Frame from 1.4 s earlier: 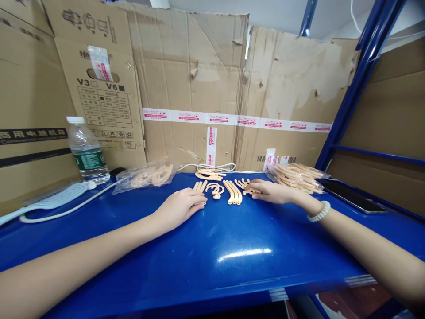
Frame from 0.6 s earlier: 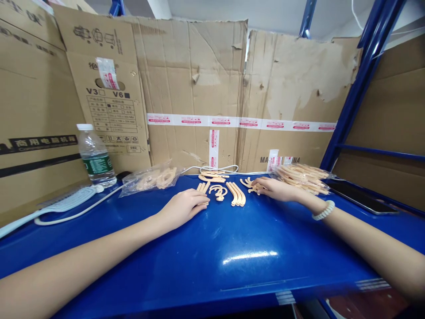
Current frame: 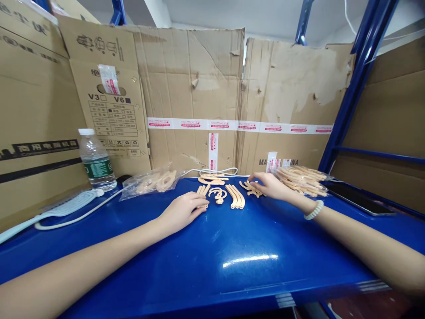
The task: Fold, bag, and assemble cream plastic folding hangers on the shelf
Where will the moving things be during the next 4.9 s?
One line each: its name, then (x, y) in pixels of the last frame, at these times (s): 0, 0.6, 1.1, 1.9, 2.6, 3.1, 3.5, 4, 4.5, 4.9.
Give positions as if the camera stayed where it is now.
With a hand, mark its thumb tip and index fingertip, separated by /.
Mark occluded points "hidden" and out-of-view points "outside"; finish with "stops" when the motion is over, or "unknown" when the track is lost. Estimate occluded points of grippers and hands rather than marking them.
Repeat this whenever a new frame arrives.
cream folding hanger: (212, 175) (209, 176) (210, 176) (213, 207) (222, 216) (220, 221) (218, 224) (202, 242) (203, 251) (203, 253)
cream hanger end piece: hidden hidden hidden hidden hidden (245, 202) (250, 180) (247, 210) (253, 231) (258, 242)
left hand: (206, 208)/(211, 204) (207, 209)/(211, 203) (204, 205)/(210, 200) (218, 207)/(212, 207) (225, 225)/(219, 225) (225, 235)/(222, 239) (222, 232)/(222, 227) (230, 228)/(228, 231) (224, 229)/(223, 243) (226, 227)/(225, 243)
right hand: (251, 183)/(248, 183) (208, 178)/(208, 175) (210, 180)/(212, 178) (237, 212)/(233, 188) (234, 223)/(235, 220) (237, 202)/(241, 207) (240, 198)/(249, 197) (230, 224)/(230, 223) (241, 226)/(231, 236) (235, 233)/(237, 243)

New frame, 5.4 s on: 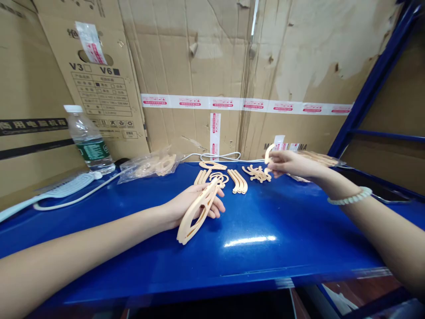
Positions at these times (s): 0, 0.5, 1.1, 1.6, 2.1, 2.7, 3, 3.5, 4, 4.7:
cream folding hanger: (198, 214) (200, 208) (210, 211) (214, 202) (210, 197) (210, 197) (208, 196) (210, 198) (210, 196) (213, 191)
cream hanger end piece: (269, 155) (258, 174) (258, 174) (258, 174) hidden hidden hidden hidden hidden hidden
curved cream hanger arm: hidden hidden hidden (239, 185) (253, 190) (252, 184) (264, 171) (249, 183) (246, 182) hidden
left hand: (218, 191)/(222, 196) (217, 189)/(224, 189) (205, 171)/(222, 183) (220, 187)/(218, 197) (215, 187)/(216, 199) (212, 186)/(215, 197) (210, 184)/(211, 195) (214, 186)/(212, 196) (217, 189)/(215, 190) (220, 194)/(225, 187)
right hand: (263, 168)/(264, 165) (255, 170)/(251, 164) (229, 228)/(226, 228) (233, 211)/(230, 214) (240, 210)/(238, 216) (242, 206)/(238, 216) (252, 184)/(244, 187) (257, 186)/(249, 192) (253, 183)/(245, 182) (238, 205)/(224, 194)

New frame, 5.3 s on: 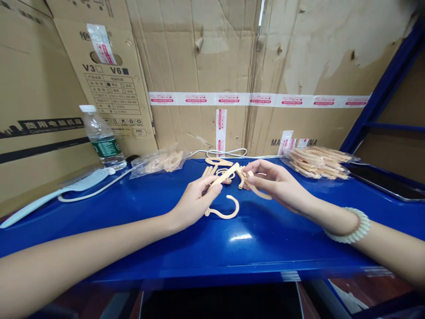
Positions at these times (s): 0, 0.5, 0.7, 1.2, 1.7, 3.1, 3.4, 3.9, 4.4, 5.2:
cream folding hanger: (222, 183) (226, 202) (225, 204) (211, 215) (206, 200) (223, 188) (220, 185) (215, 197) (211, 197) (202, 182)
cream hanger end piece: (255, 187) (264, 215) (265, 217) (245, 203) (279, 151) (265, 167) (265, 167) (265, 167) (265, 167) hidden
cream hanger hook: (228, 211) (221, 217) (218, 220) (210, 226) (216, 208) (246, 199) (245, 203) (243, 209) (242, 214) (245, 179)
left hand: (222, 184)/(229, 182) (225, 201)/(226, 199) (223, 203)/(219, 207) (225, 195)/(221, 207) (216, 180)/(220, 181) (215, 177)/(207, 162) (234, 214)/(237, 206) (230, 210)/(228, 215) (222, 211)/(225, 220) (197, 184)/(209, 186)
right hand: (248, 179)/(245, 172) (239, 202)/(241, 211) (237, 205)/(239, 215) (238, 206)/(241, 212) (271, 152)/(270, 156) (238, 209)/(240, 205) (239, 215)/(239, 210) (236, 220)/(237, 210) (234, 227)/(234, 219) (243, 183)/(240, 181)

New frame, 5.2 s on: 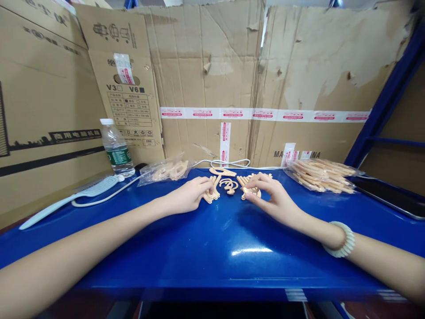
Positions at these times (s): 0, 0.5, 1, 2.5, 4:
cream folding hanger: (207, 192) (207, 192) (206, 191) (203, 185) (203, 185)
cream hanger hook: (248, 191) (232, 185) stops
left hand: (202, 194)/(213, 196) (216, 199)/(219, 193) (216, 199)/(219, 191) (225, 218)/(230, 222) (221, 214)/(225, 223)
right hand: (246, 195)/(244, 193) (234, 184)/(231, 183) (249, 171)/(245, 173) (274, 172)/(272, 175) (272, 175)/(271, 178)

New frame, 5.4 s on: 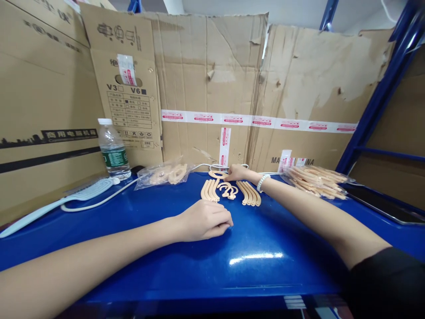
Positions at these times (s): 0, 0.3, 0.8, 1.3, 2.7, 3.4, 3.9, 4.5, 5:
cream folding hanger: (221, 175) (226, 170) (258, 200) (254, 212) (237, 203) (227, 233) (224, 244) (221, 239) (226, 219)
cream hanger end piece: hidden hidden hidden hidden (271, 170) (273, 202) (280, 231) (296, 227) (282, 175)
left hand: (229, 224)/(230, 229) (228, 224)/(229, 229) (224, 205)/(215, 218) (244, 214)/(241, 195) (228, 198)/(230, 199) (242, 215)/(243, 221) (238, 219)/(235, 233) (241, 216)/(236, 232) (232, 197)/(235, 196)
right hand: (225, 182)/(230, 180) (233, 168)/(233, 167) (260, 173)/(257, 179) (255, 196)/(250, 191) (256, 191)/(254, 184) (247, 212)/(244, 213) (253, 222)/(243, 227) (263, 212)/(254, 220) (278, 181)/(271, 175)

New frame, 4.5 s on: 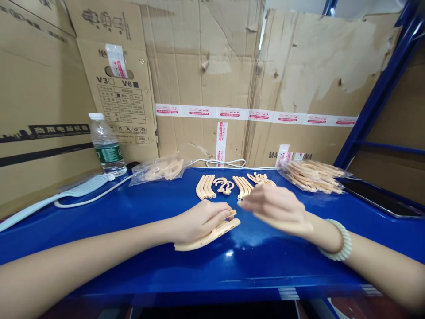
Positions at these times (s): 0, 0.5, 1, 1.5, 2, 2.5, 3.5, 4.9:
cream folding hanger: (207, 234) (212, 215) (217, 215) (217, 214) (223, 202) (216, 197) stops
cream hanger end piece: (279, 222) (275, 169) (266, 180) (266, 180) (266, 180) hidden hidden hidden
curved cream hanger arm: hidden hidden hidden hidden (248, 192) (269, 180) (257, 187) (253, 182)
left hand: (232, 210)/(228, 226) (225, 192)/(228, 191) (224, 194)/(229, 187) (216, 181)/(227, 185) (231, 192)/(228, 206) (216, 186)/(218, 197) (217, 186)/(219, 197) (220, 185)/(220, 191)
right hand: (253, 206)/(244, 215) (273, 175)/(267, 170) (271, 172)/(266, 169) (229, 235)/(224, 234) (236, 218)/(233, 219) (250, 196)/(248, 204) (264, 189)/(255, 190) (241, 214)/(229, 202)

